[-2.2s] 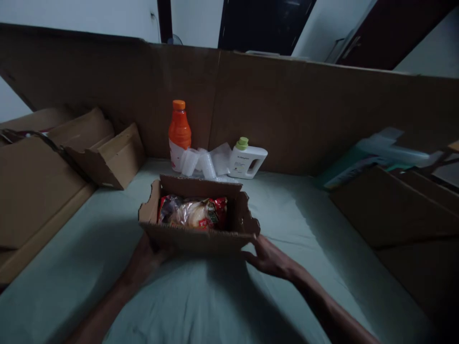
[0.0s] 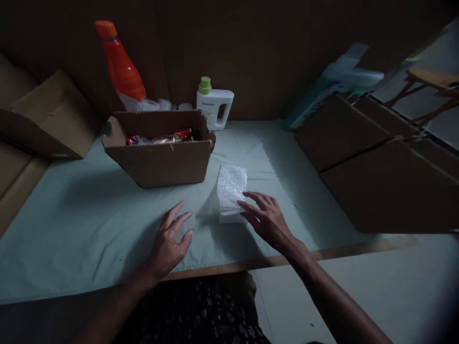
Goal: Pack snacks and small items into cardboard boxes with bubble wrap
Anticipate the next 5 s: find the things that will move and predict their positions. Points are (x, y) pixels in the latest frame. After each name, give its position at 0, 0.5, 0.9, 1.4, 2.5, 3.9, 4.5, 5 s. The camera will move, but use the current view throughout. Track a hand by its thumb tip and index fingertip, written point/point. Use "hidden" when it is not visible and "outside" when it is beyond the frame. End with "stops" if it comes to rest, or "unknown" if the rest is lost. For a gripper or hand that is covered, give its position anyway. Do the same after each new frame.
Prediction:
bubble wrap sheet: (232, 191) (234, 202) (233, 195) (232, 201) (223, 202) (217, 225) (212, 238) (219, 213)
left hand: (188, 227)/(192, 213) (229, 183)/(236, 179) (219, 190)/(221, 175) (213, 233)/(219, 218) (213, 235)/(218, 221) (222, 241)/(223, 230) (211, 244)/(214, 230) (189, 214)/(182, 183)
right hand: (242, 209)/(237, 203) (240, 243)/(229, 236) (234, 246)/(229, 234) (242, 234)/(237, 230) (232, 235)/(226, 232) (227, 236)/(223, 228) (211, 242)/(205, 226) (227, 210)/(227, 207)

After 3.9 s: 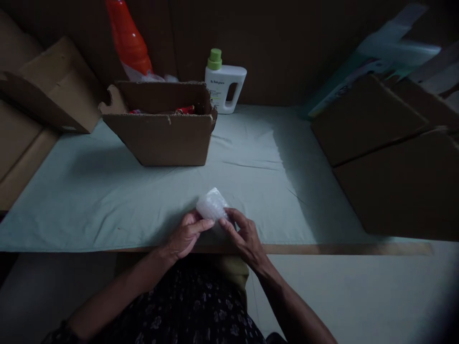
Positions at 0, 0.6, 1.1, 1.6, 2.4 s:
cardboard box with clear snack bag: (162, 125) (162, 125) (162, 125) (165, 120) (172, 125)
bubble wrap sheet: (212, 205) (206, 215) (215, 193) (200, 92) hidden
left hand: (215, 221)/(219, 212) (204, 223)/(209, 210) (184, 190)/(178, 158) (143, 141)/(153, 134) unknown
right hand: (222, 218)/(219, 210) (204, 220)/(199, 205) (222, 190)/(223, 188) (204, 86)/(201, 81) (227, 129)/(229, 117)

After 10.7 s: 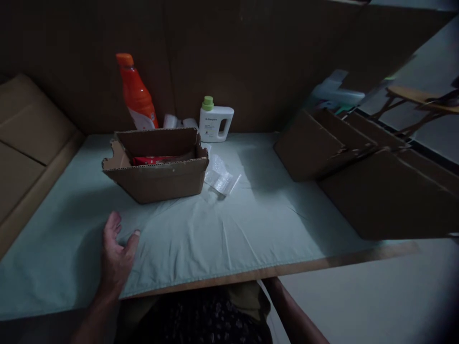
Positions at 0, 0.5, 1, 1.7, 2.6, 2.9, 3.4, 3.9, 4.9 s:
cardboard box with red snack packet: (159, 169) (161, 167) (169, 149) stops
bubble wrap sheet: (221, 179) (221, 179) (218, 175) (203, 227) (199, 232) (199, 228) (196, 224) (194, 221) (190, 221)
left hand: (140, 227)/(116, 212) (147, 199)/(132, 184) (156, 181)/(141, 164) (191, 255)/(202, 231) (183, 264)/(189, 246) (187, 260)/(190, 237) (183, 259)/(192, 248) (186, 257)/(186, 239) (181, 232)/(183, 224)

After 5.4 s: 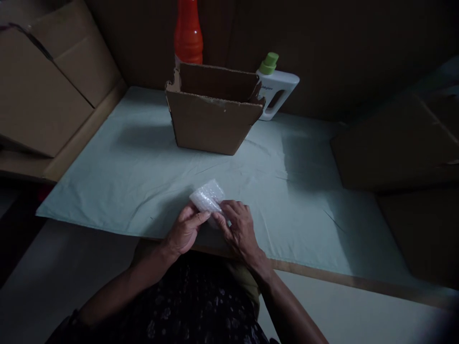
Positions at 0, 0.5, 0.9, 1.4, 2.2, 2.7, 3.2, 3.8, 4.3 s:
cardboard box with red snack packet: (214, 111) (214, 111) (214, 111) (214, 111) (217, 105) (217, 109) (222, 116) (263, 171) hidden
bubble wrap sheet: (209, 200) (218, 217) (236, 207) (250, 184) hidden hidden hidden hidden hidden
left hand: (211, 210)/(212, 200) (219, 228)/(223, 220) (203, 195)/(213, 195) (188, 139)/(183, 104) (180, 129)/(188, 124) (178, 127)/(160, 94) (203, 143)/(196, 129) (231, 196)/(226, 171) unknown
right hand: (217, 212)/(214, 208) (224, 213)/(223, 202) (244, 201)/(241, 190) (259, 180)/(256, 171) (192, 111)/(194, 114) (254, 85)/(252, 85) (248, 149)/(252, 137) (295, 209)/(294, 200) (401, 313)/(434, 313)

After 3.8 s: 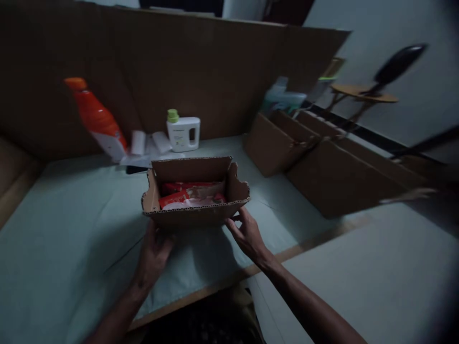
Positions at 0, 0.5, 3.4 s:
right hand: (228, 216)/(226, 208) (322, 256)/(337, 243) unknown

